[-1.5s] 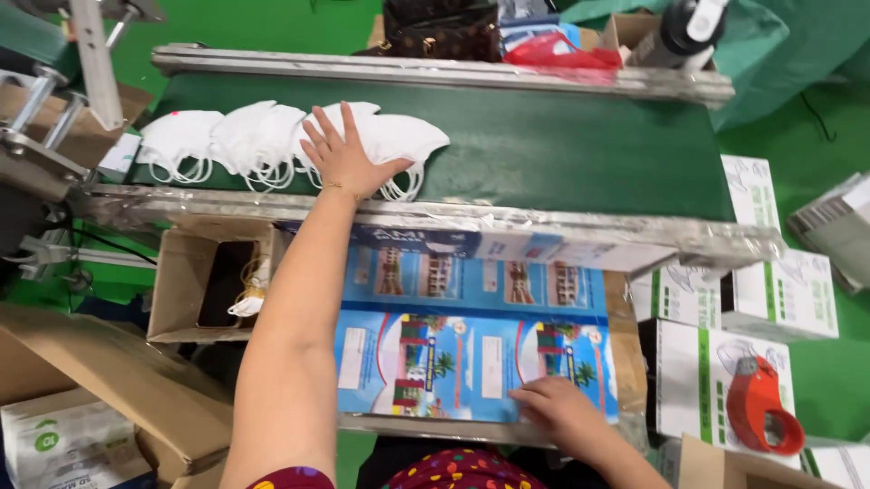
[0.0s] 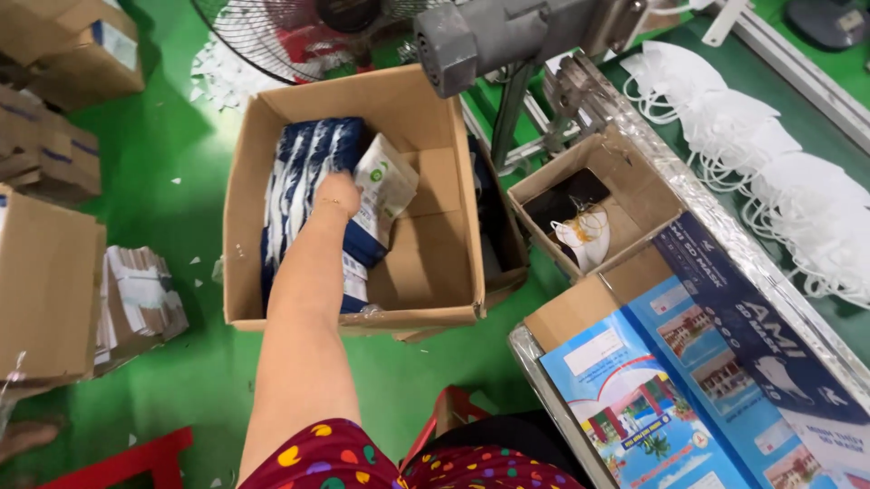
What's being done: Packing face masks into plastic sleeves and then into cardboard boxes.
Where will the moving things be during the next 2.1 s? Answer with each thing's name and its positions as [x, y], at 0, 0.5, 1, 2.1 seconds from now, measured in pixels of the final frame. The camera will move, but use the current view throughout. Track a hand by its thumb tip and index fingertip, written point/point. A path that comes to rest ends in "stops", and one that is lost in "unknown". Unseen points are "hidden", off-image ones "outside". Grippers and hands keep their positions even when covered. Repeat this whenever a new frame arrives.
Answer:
stack of white and navy plastic mask sleeves: [377, 197] [379, 187] [504, 200] [598, 308]
left hand: [359, 189]/[350, 180] [367, 202]/[366, 162] [450, 233]/[432, 169] [560, 311]/[550, 287]

